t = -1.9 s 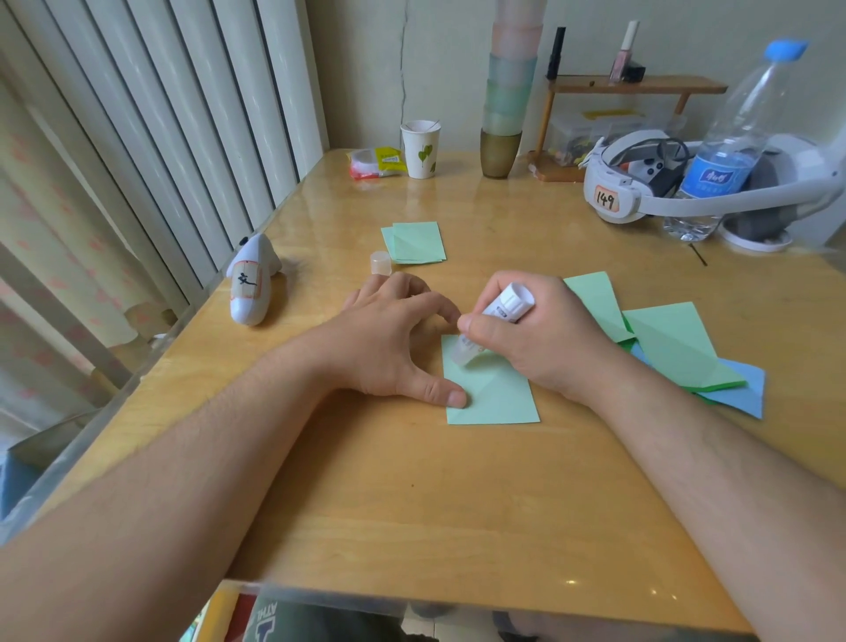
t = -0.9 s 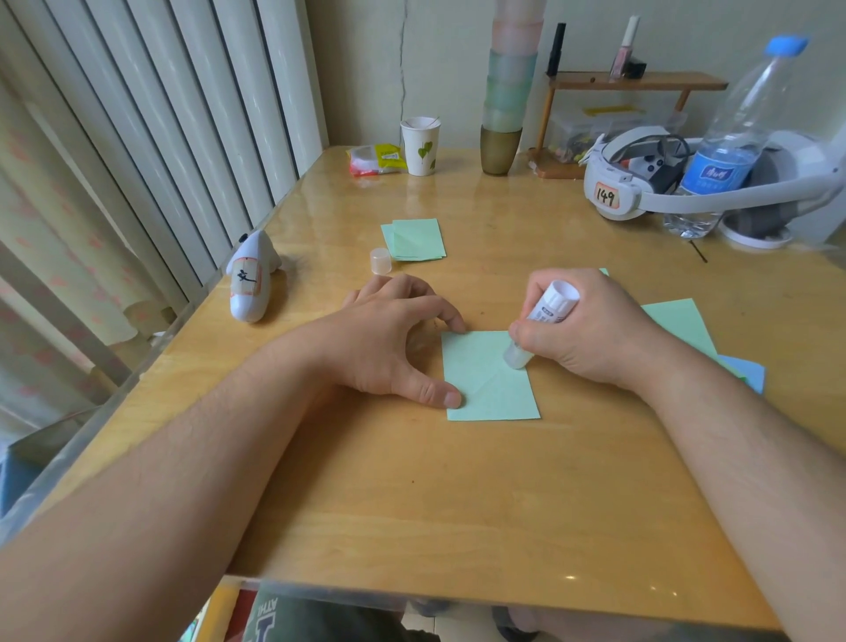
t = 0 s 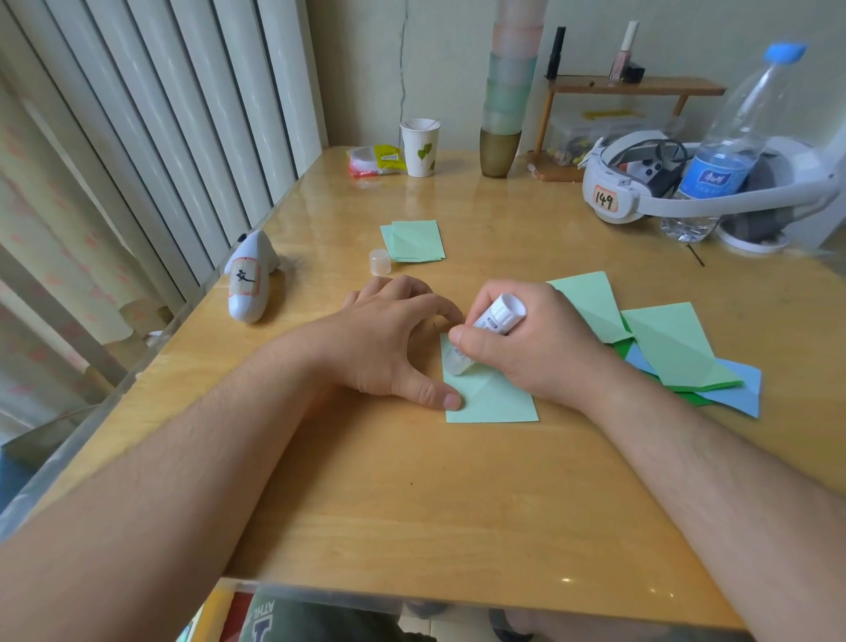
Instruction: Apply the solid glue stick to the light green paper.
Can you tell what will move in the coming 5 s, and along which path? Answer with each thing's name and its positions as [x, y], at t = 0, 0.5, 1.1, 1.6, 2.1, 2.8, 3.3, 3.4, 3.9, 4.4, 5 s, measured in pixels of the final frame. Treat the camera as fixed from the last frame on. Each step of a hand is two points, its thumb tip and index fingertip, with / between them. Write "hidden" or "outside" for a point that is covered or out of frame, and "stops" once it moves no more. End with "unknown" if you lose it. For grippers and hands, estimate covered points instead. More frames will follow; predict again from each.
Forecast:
white glue stick: [485, 331] [495, 329] [566, 324] [490, 334] [505, 339] [549, 336] [530, 319] [522, 321] [486, 344] [535, 345] [561, 323]
right hand: [449, 331]/[480, 337] [461, 335]/[491, 335] [528, 317]/[561, 330] [455, 333]/[479, 337] [472, 347]/[495, 344] [519, 338]/[543, 340] [504, 322]/[502, 321] [495, 313]/[498, 324] [456, 348]/[468, 350] [506, 350]/[519, 357] [535, 319]/[540, 332]

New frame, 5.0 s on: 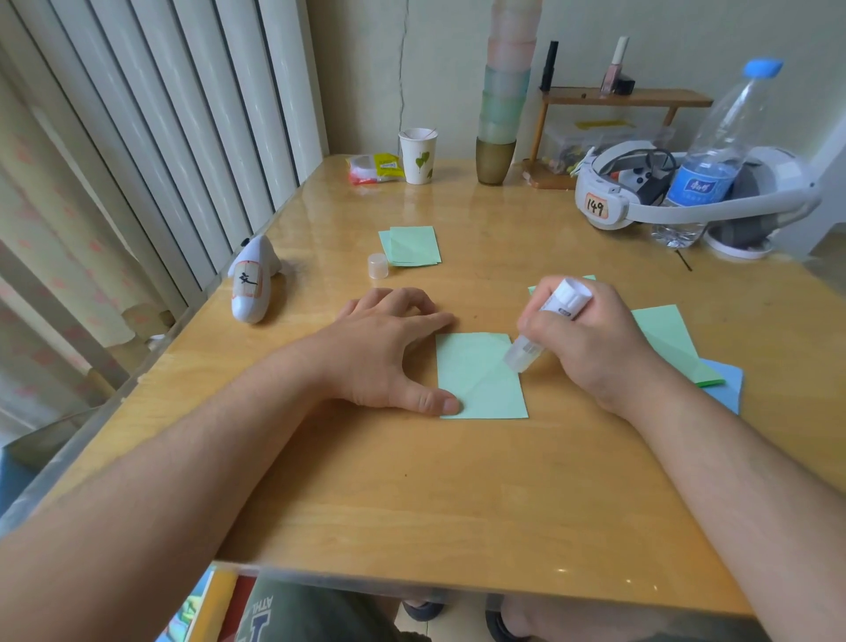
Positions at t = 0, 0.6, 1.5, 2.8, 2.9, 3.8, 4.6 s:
white glue stick: [549, 323] [475, 345] [539, 338] [525, 343] [539, 345] [498, 332] [537, 345]
right hand: [523, 319]/[530, 332] [444, 348]/[460, 353] [516, 340]/[530, 349] [489, 353]/[504, 352] [503, 352]/[517, 354] [467, 334]/[476, 340] [511, 356]/[518, 355]

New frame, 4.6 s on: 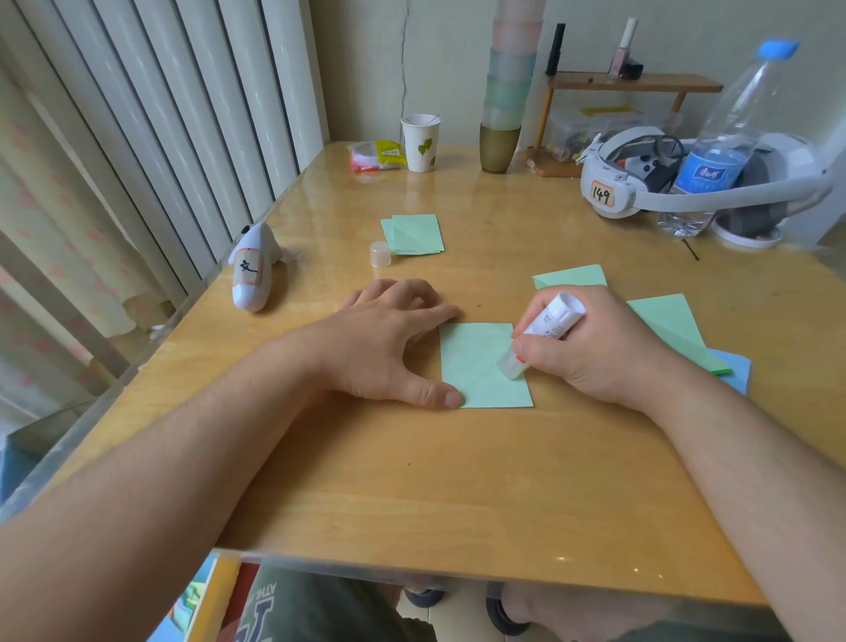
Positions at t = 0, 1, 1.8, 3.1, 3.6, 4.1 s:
white glue stick: [542, 334] [500, 331] [546, 339] [491, 346] [545, 342] [555, 316]
right hand: [515, 345]/[522, 344] [469, 333]/[482, 337] [517, 352]/[526, 350] [463, 356]/[479, 353] [524, 353]/[531, 352] [528, 306]/[554, 326]

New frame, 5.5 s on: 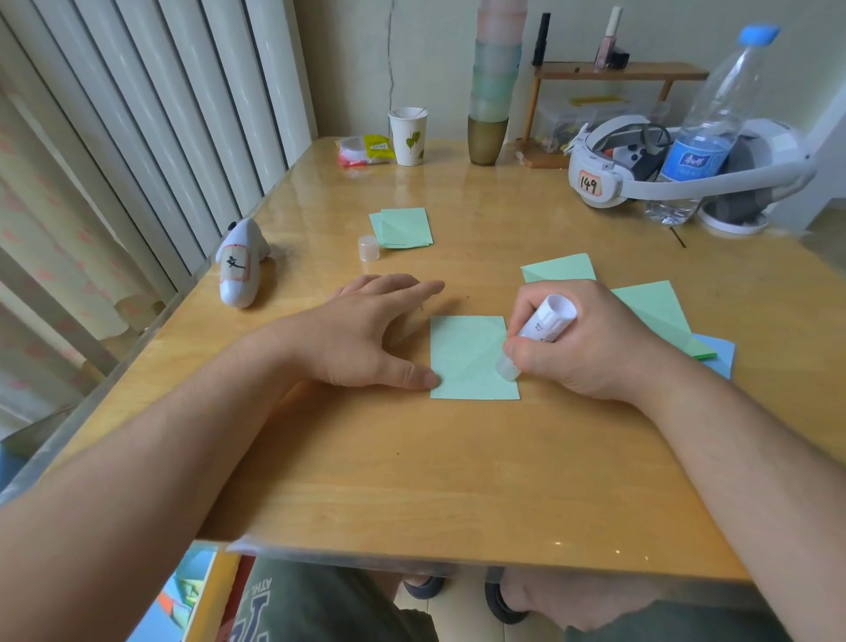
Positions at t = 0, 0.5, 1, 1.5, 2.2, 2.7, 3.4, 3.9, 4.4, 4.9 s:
white glue stick: [537, 336] [558, 304] [482, 340] [481, 345] [545, 341] [515, 315] [472, 345] [546, 340] [571, 318] [472, 352]
left hand: [434, 380]/[442, 282] [437, 382]/[443, 280] [433, 388]/[442, 282] [438, 396]/[448, 286] [435, 401]/[426, 338] [436, 385]/[419, 311] [447, 394]/[435, 303] [447, 396]/[437, 310] [433, 391]/[434, 311] [432, 396]/[433, 314]
right hand: [505, 348]/[525, 347] [527, 303]/[539, 314] [453, 344]/[464, 344] [451, 354]/[468, 354] [519, 351]/[529, 351] [483, 309]/[496, 324] [440, 345]/[457, 356] [513, 340]/[530, 350] [545, 300]/[560, 318] [440, 348]/[458, 360]

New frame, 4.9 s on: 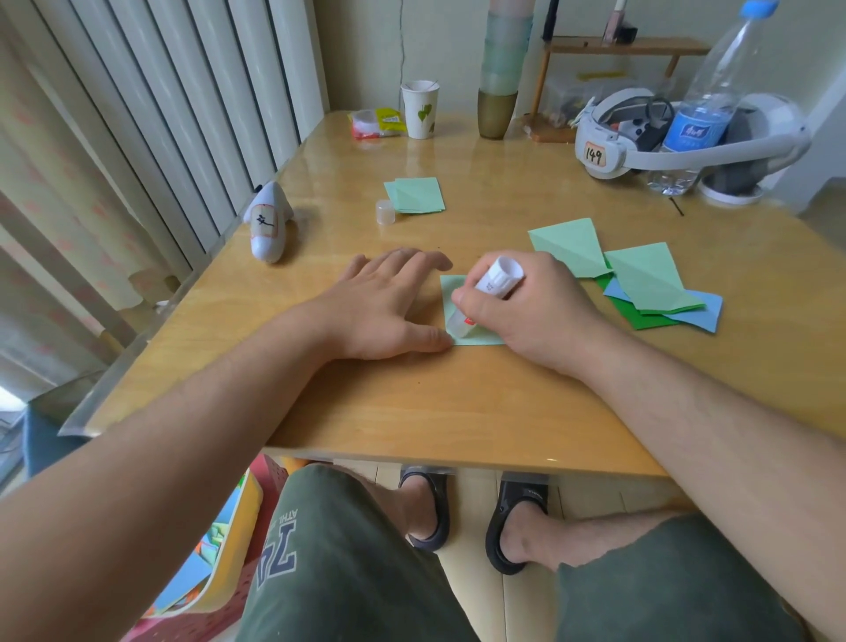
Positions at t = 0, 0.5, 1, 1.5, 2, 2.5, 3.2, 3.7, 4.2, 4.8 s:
white glue stick: [485, 295] [541, 299] [550, 294] [514, 276] [493, 299] [549, 302] [541, 292] [481, 267] [457, 259] [450, 238]
left hand: [448, 336]/[448, 267] [451, 335]/[448, 270] [449, 334]/[449, 271] [441, 326]/[445, 269] [447, 328]/[440, 269] [447, 328]/[442, 270] [450, 330]/[443, 271] [451, 332]/[431, 260] stops
right hand: [456, 291]/[472, 303] [511, 300]/[529, 309] [522, 286]/[532, 298] [485, 267]/[499, 285] [462, 301]/[479, 309] [515, 305]/[532, 311] [513, 288]/[523, 294] [454, 267]/[469, 272] [431, 262]/[453, 260] [430, 241]/[455, 240]

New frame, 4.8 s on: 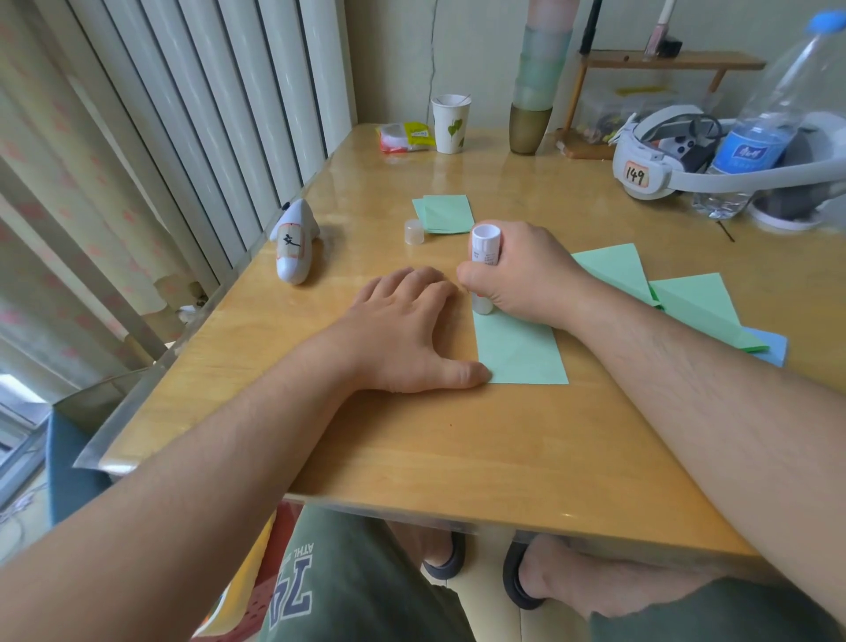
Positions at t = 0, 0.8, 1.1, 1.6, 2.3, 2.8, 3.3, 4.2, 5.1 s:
white glue stick: [485, 265] [495, 302] [493, 280] [501, 251] [496, 304] [499, 330] [517, 307] [530, 299] [547, 284]
left hand: [488, 370]/[458, 288] [488, 370]/[458, 290] [487, 370]/[456, 288] [487, 369]/[456, 290] [449, 339]/[460, 289] [462, 331]/[458, 288] [464, 330]/[459, 286] [459, 295]/[444, 301] [479, 346]/[450, 313]
right hand: [463, 268]/[490, 267] [467, 302]/[490, 304] [468, 280]/[488, 282] [481, 247]/[503, 255] [469, 305]/[495, 308] [468, 330]/[496, 330] [486, 300]/[516, 310] [499, 286]/[522, 303] [517, 272]/[525, 282]

